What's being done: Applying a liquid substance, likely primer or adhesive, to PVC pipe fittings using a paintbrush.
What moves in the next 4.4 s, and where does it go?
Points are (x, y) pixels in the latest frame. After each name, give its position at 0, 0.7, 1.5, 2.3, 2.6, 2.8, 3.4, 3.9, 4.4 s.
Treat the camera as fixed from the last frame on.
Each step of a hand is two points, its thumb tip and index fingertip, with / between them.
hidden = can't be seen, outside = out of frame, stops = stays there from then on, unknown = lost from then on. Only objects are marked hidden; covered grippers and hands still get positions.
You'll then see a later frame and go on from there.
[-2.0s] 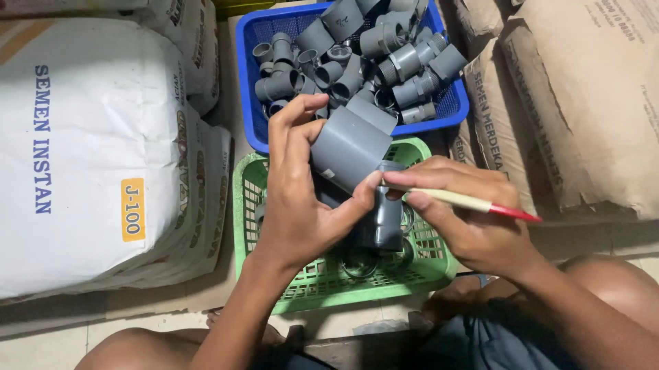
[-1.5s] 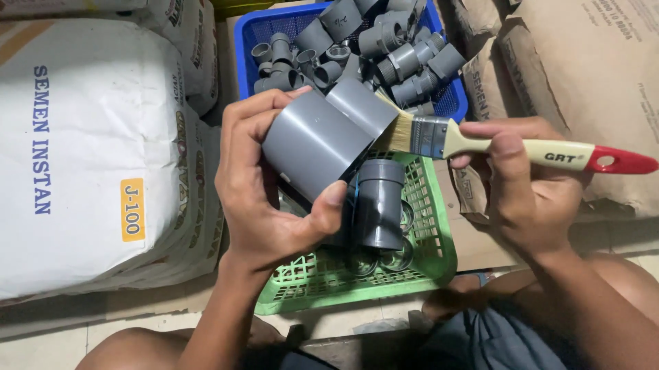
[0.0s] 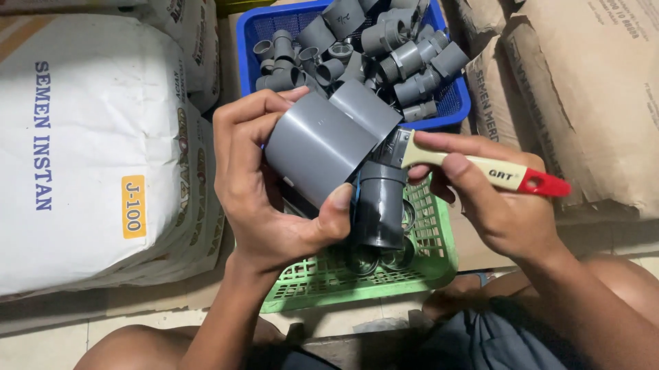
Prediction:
tied bundle of gray PVC couplings: (327, 147) (301, 145) (284, 146) (302, 144) (292, 143) (306, 139) (321, 143) (338, 147) (324, 145)
paintbrush with cream and red handle: (453, 162) (486, 167) (434, 185) (405, 195) (490, 206) (416, 220) (440, 215) (443, 210) (456, 197)
left hand: (347, 189)/(293, 127) (296, 172)/(249, 117) (187, 143)/(191, 80) (295, 163)/(253, 118) (295, 143)/(245, 110) (325, 155)/(275, 117) (350, 162)/(297, 115) (372, 166)/(317, 116) (352, 161)/(303, 111)
right hand: (444, 163)/(417, 140) (500, 164)/(465, 162) (417, 200)/(411, 166) (395, 205)/(380, 182) (513, 203)/(469, 190) (394, 235)/(383, 209) (429, 221)/(396, 213) (428, 217)/(401, 186) (456, 207)/(421, 190)

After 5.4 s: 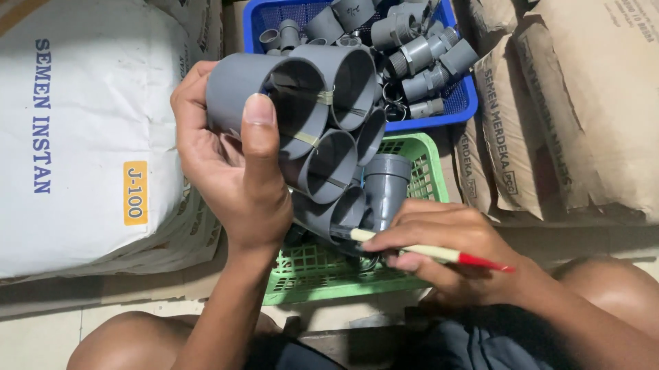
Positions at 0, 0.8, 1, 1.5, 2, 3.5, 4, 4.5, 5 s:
tied bundle of gray PVC couplings: (309, 139) (295, 128) (288, 130) (287, 124) (288, 117) (310, 127) (336, 135) (350, 139) (365, 145)
paintbrush with cream and red handle: (417, 249) (418, 222) (425, 234) (465, 247) (431, 215) (427, 217) (460, 211) (516, 205) (495, 212)
left hand: (255, 105)/(240, 82) (205, 97)/(199, 70) (186, 97)/(188, 70) (161, 83)/(189, 85) (168, 78)/(189, 88) (288, 104)/(256, 83) (350, 127)/(308, 96) (365, 133)/(326, 99) (401, 163)/(352, 110)
right hand: (393, 255)/(369, 246) (398, 226)/(389, 224) (406, 236)/(389, 237) (454, 242)/(432, 263) (412, 215)/(406, 223) (408, 223)/(403, 225) (447, 216)/(422, 208) (521, 241)/(491, 211) (498, 219)/(455, 207)

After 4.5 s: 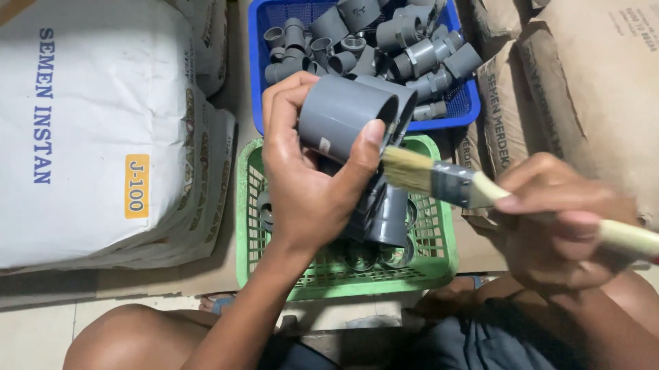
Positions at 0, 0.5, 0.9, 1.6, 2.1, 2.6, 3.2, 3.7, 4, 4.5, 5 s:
tied bundle of gray PVC couplings: (357, 136) (373, 142) (380, 140) (363, 127) (356, 122) (357, 127) (352, 124) (337, 113) (332, 112) (338, 118) (330, 113)
paintbrush with cream and red handle: (520, 206) (500, 212) (508, 182) (487, 164) (465, 186) (468, 216) (460, 208) (429, 207) (418, 206) (444, 233) (423, 197)
left hand: (374, 130)/(334, 95) (409, 160)/(360, 107) (421, 160)/(376, 111) (367, 124)/(374, 130) (344, 107)/(351, 116) (342, 109)/(352, 116) (333, 104)/(343, 111) (307, 95)/(322, 98) (295, 92)/(318, 94) (303, 95)/(315, 106) (294, 92)/(312, 96)
right hand: (524, 242)/(495, 212) (504, 218)/(460, 206) (504, 179)/(469, 173) (493, 211)/(471, 183) (480, 238)/(434, 207) (490, 240)/(439, 225) (478, 240)/(434, 221) (437, 246)/(405, 212) (417, 235)/(396, 214) (460, 235)/(413, 204) (421, 234)/(415, 204)

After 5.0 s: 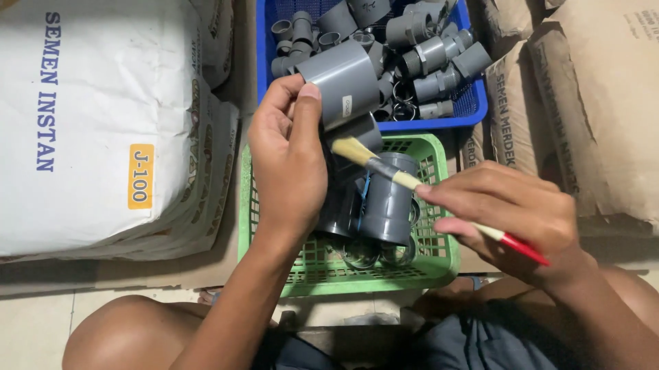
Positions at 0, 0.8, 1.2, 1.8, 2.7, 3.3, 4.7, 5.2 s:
tied bundle of gray PVC couplings: (343, 109) (343, 109) (341, 118) (341, 131) (340, 127) (346, 129) (387, 135) (389, 139)
paintbrush with cream and red handle: (435, 197) (429, 210) (459, 198) (459, 218) (471, 180) (481, 190) (466, 169) (446, 198)
left hand: (308, 87)/(325, 91) (311, 91)/(329, 93) (301, 87)/(331, 82) (259, 86)/(293, 96) (266, 74)/(296, 116) (274, 76)/(301, 115) (423, 161)/(358, 97) (429, 169)/(369, 95)
right hand: (431, 235)/(426, 205) (424, 250)/(410, 217) (463, 231)/(442, 209) (477, 230)/(438, 224) (503, 179)/(462, 182) (528, 202)/(479, 195) (508, 149)/(459, 160) (446, 224)/(418, 195)

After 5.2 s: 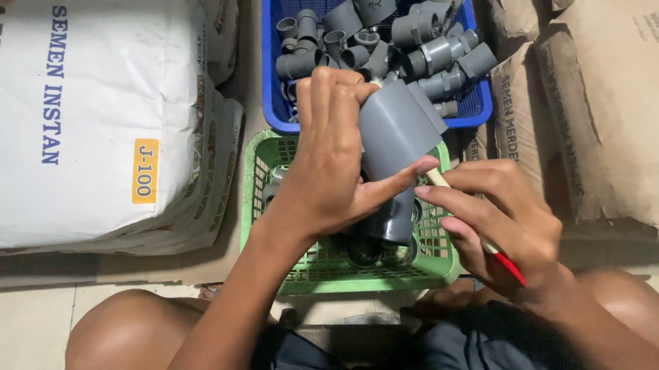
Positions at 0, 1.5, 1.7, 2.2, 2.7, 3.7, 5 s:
tied bundle of gray PVC couplings: (397, 136) (382, 127) (376, 131) (374, 140) (383, 143) (383, 144) (373, 122)
paintbrush with cream and red handle: (453, 195) (525, 181) (558, 152) (569, 128) (547, 165) (531, 159) (462, 163)
left hand: (437, 166)/(378, 91) (419, 157)/(357, 94) (414, 155)/(359, 93) (398, 163)/(358, 100) (415, 175)/(379, 108) (421, 176)/(379, 112) (358, 100)/(364, 75)
right hand: (454, 221)/(425, 192) (589, 168)/(519, 196) outside/(582, 152) (630, 121)/(608, 139) outside/(573, 172) (642, 122)/(547, 165) (490, 146)/(455, 159)

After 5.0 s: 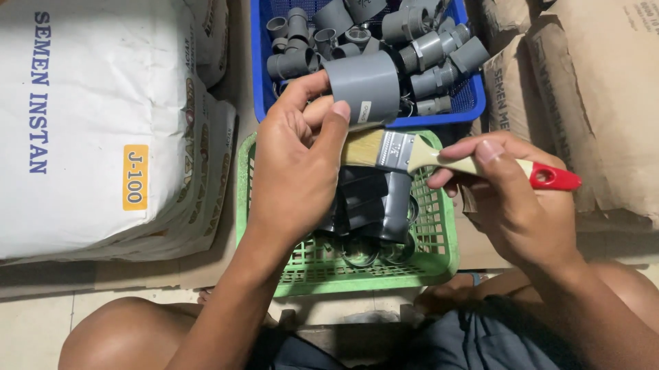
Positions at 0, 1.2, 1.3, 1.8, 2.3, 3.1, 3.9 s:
tied bundle of gray PVC couplings: (360, 123) (340, 102) (340, 102) (332, 101) (333, 103) (336, 109) (337, 113)
paintbrush with cream and red handle: (453, 162) (449, 189) (434, 187) (464, 195) (509, 182) (444, 210) (416, 222)
left hand: (345, 102)/(351, 76) (320, 91)/(320, 65) (319, 91)/(318, 66) (296, 87)/(293, 60) (300, 87)/(295, 64) (310, 92)/(312, 68) (313, 96)/(317, 73)
right hand: (480, 144)/(445, 158) (473, 203)/(441, 195) (458, 206)/(423, 193) (478, 200)/(446, 198) (532, 180)/(492, 179) (458, 225)/(432, 221) (418, 251)/(398, 227)

